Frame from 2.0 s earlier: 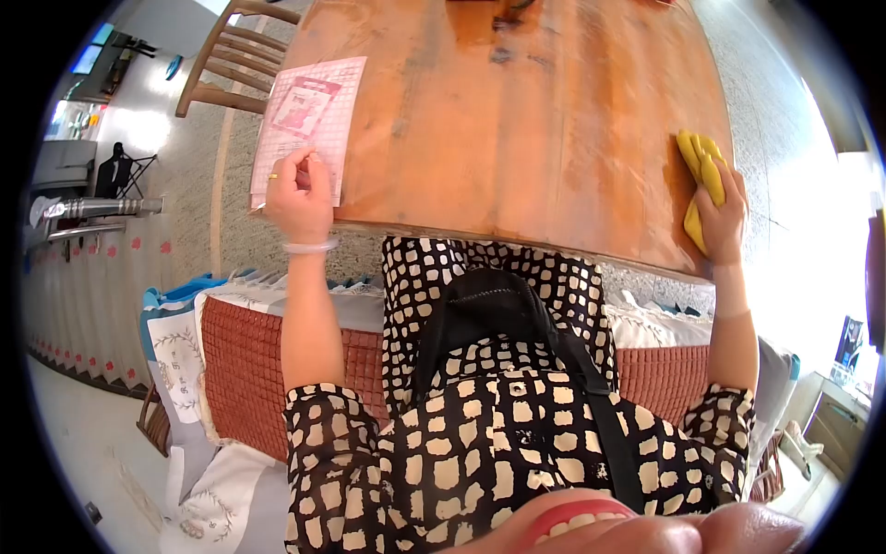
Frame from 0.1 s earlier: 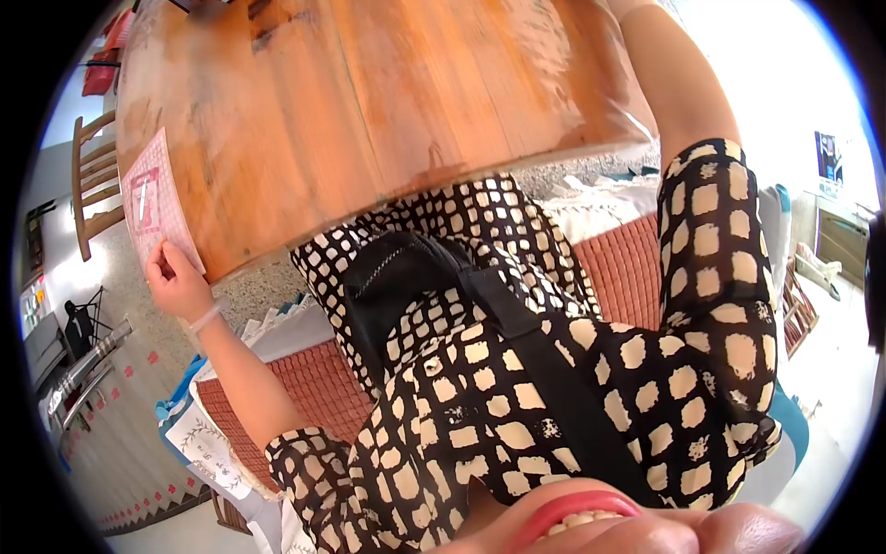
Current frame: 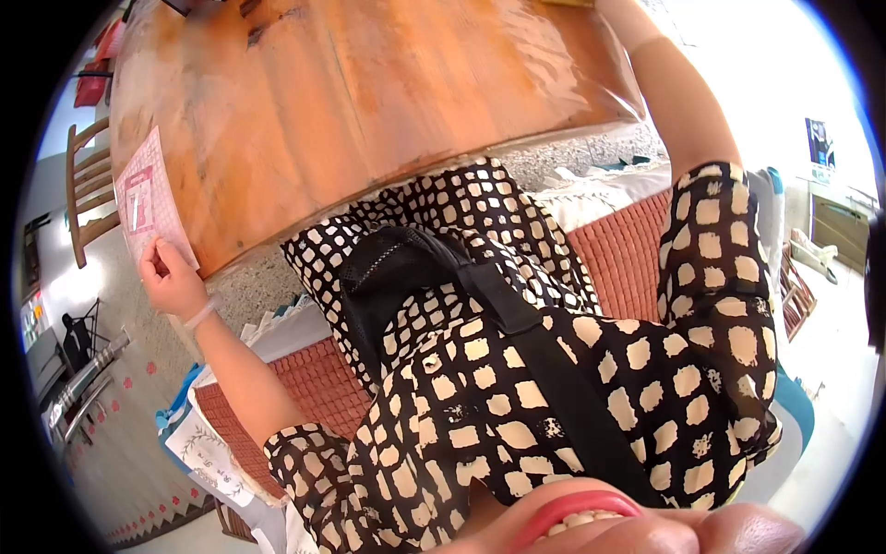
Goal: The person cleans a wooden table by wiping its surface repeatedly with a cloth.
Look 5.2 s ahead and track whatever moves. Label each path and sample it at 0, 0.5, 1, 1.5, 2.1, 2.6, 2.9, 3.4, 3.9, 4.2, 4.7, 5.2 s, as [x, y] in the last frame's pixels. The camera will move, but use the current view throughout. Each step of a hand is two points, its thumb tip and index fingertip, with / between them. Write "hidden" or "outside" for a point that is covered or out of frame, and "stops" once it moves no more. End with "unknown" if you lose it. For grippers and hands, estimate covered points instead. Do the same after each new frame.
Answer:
yellow cleaning cloth: hidden [577, 87] [353, 109] outside [606, 37] [534, 9] outside outside outside [598, 6] [618, 89] [341, 192]

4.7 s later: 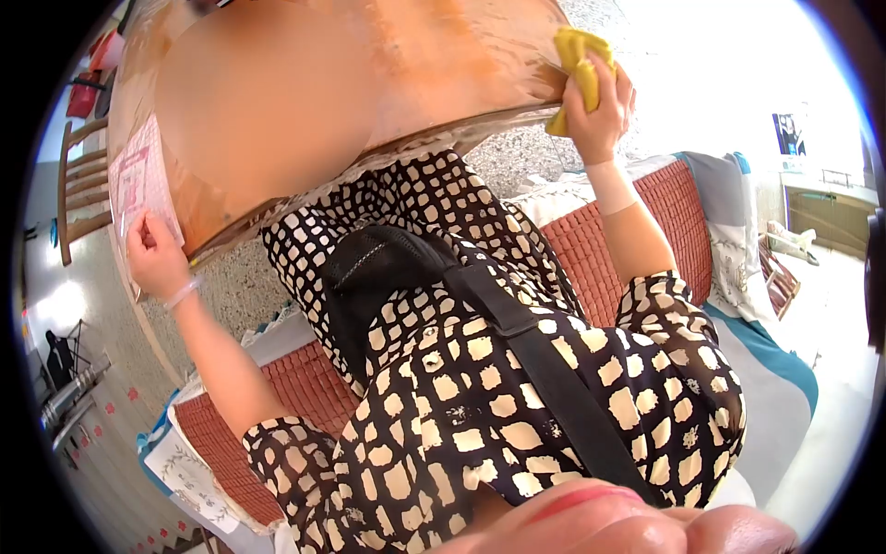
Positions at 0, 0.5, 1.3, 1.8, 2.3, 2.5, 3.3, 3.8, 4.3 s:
yellow cleaning cloth: [580, 72] [331, 164] [181, 252] [133, 255] [112, 129] [103, 111] [141, 225] [139, 139] [241, 74]
left hand: [150, 215]/[146, 212] [125, 251]/[125, 243] [179, 238]/[163, 286] [131, 249]/[106, 268] [121, 103]/[103, 117] [110, 82]/[114, 90] [151, 236]/[117, 215] [168, 93]/[139, 100] [189, 70]/[164, 61]
right hand: [570, 77]/[586, 53] [316, 204]/[282, 196] [176, 243]/[148, 236] [324, 91]/[308, 92] [318, 95]/[302, 95] [317, 93]/[301, 95] [321, 92]/[307, 95] [320, 91]/[309, 94] [329, 47]/[313, 29]

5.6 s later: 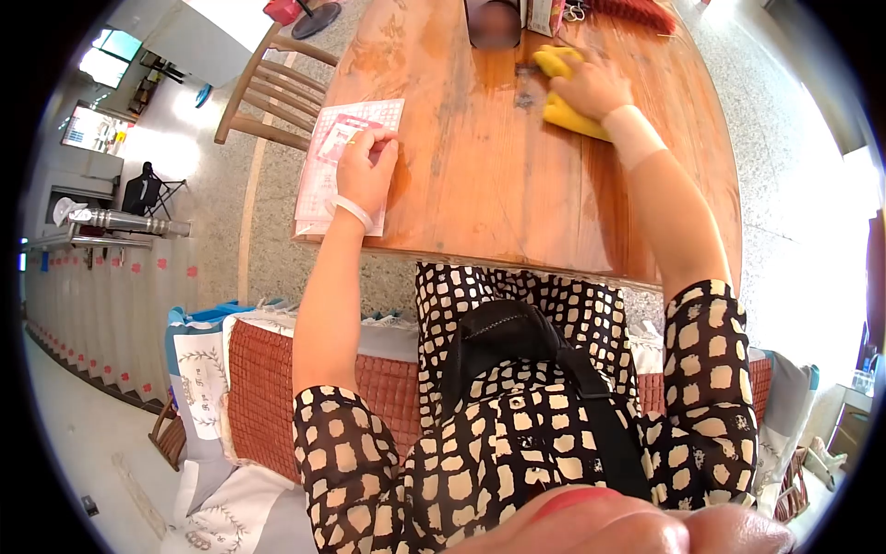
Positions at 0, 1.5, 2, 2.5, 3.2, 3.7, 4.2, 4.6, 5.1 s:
yellow cleaning cloth: [573, 91] [711, 132] [680, 208] [500, 199] [689, 243] [527, 208] [694, 154] [547, 205] [595, 209]
left hand: [392, 144]/[392, 137] [395, 148]/[391, 140] [385, 136]/[381, 131] [381, 130]/[380, 134] [398, 134]/[395, 130] [401, 141]/[393, 138] [397, 140]/[392, 137] [403, 138]/[392, 134] [386, 134]/[386, 135]
right hand: [558, 81]/[566, 53] [705, 116]/[717, 100] [645, 218]/[654, 176] [456, 231]/[454, 200] [680, 241]/[693, 208] [500, 220]/[488, 173] [679, 135]/[692, 115] [512, 220]/[506, 174] [599, 227]/[586, 191]

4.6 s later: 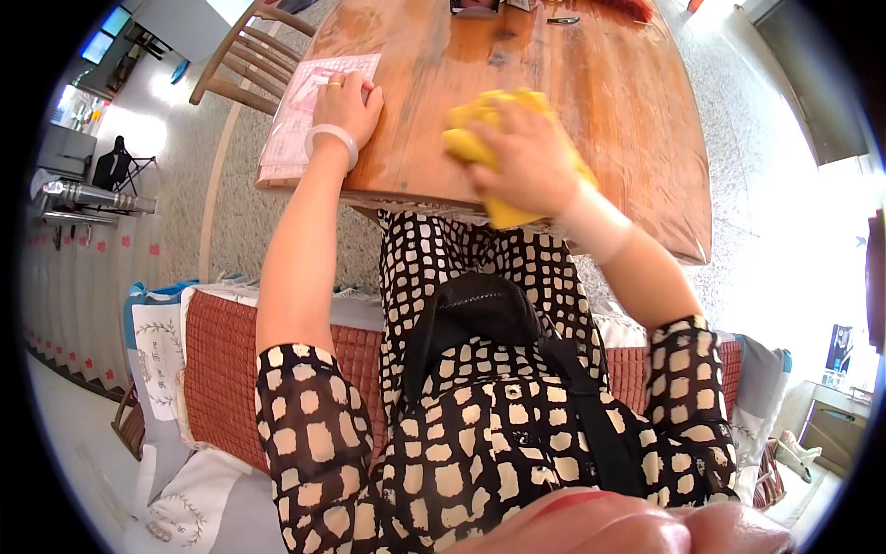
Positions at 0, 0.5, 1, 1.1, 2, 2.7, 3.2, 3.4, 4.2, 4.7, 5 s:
yellow cleaning cloth: [512, 150] [561, 156] [591, 169] [549, 164] hidden [634, 107] [641, 107] stops
black smartphone: [475, 7] [475, 7] [475, 7] [475, 7] [475, 7] [475, 7] outside outside outside outside outside
left hand: [373, 90]/[363, 87] [357, 85]/[357, 88] [364, 90]/[360, 91] [365, 90]/[361, 91] [505, 487]/[540, 405] [612, 143]/[580, 92] [499, 1]/outside outside outside outside outside
right hand: [476, 163]/[473, 119] [565, 173]/[552, 138] [571, 183]/[571, 142] [525, 185]/[518, 141] unknown

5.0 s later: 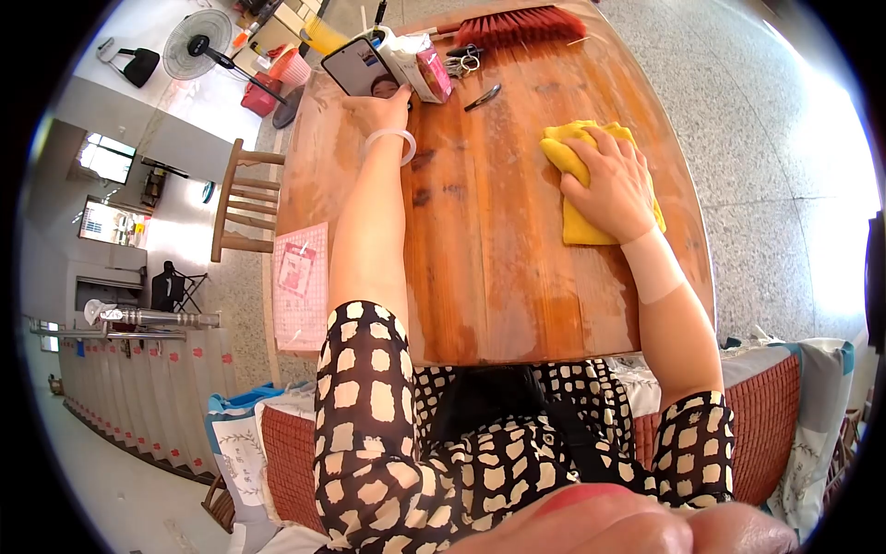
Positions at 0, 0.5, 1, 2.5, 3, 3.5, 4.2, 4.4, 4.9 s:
yellow cleaning cloth: [595, 180] [595, 178] [586, 178] [591, 161] [443, 300] [654, 208] [386, 265] [492, 176] [522, 218]
black smartphone: [361, 69] [363, 73] [376, 117] stops
left hand: [411, 85]/[354, 101] [395, 96]/[319, 108] [302, 262]/[293, 248] [304, 269]/[300, 252] stops
right hand: [571, 175]/[572, 144] [571, 173]/[573, 141] [559, 181]/[562, 143] [554, 152]/[584, 128] [414, 326]/[405, 294] [637, 198]/[650, 164] [360, 274]/[360, 243] [466, 172]/[485, 133] [500, 224]/[508, 182]

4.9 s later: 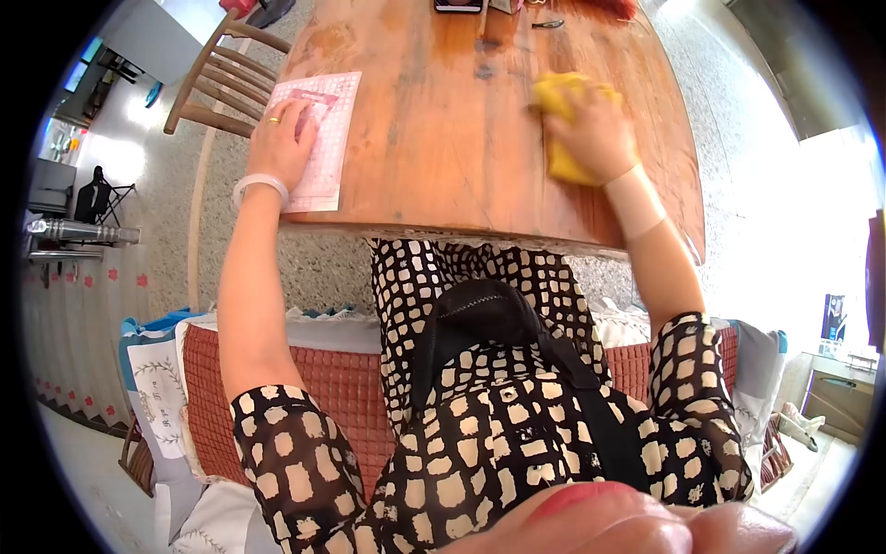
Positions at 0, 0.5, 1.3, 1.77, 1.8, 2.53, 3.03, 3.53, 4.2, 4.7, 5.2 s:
yellow cleaning cloth: [572, 122] [423, 108] [619, 144] [445, 156] [437, 148] [626, 88] [646, 62] [558, 85] [664, 207] [671, 162] [671, 149]
right hand: [554, 119]/[564, 90] [400, 108]/[402, 82] [598, 138]/[607, 111] [408, 167]/[402, 135] [400, 156]/[394, 126] [615, 69]/[629, 59] [635, 41]/[648, 38] [527, 71]/[547, 56] [659, 204]/[660, 179] [669, 144]/[675, 124] [661, 114]/[665, 90]

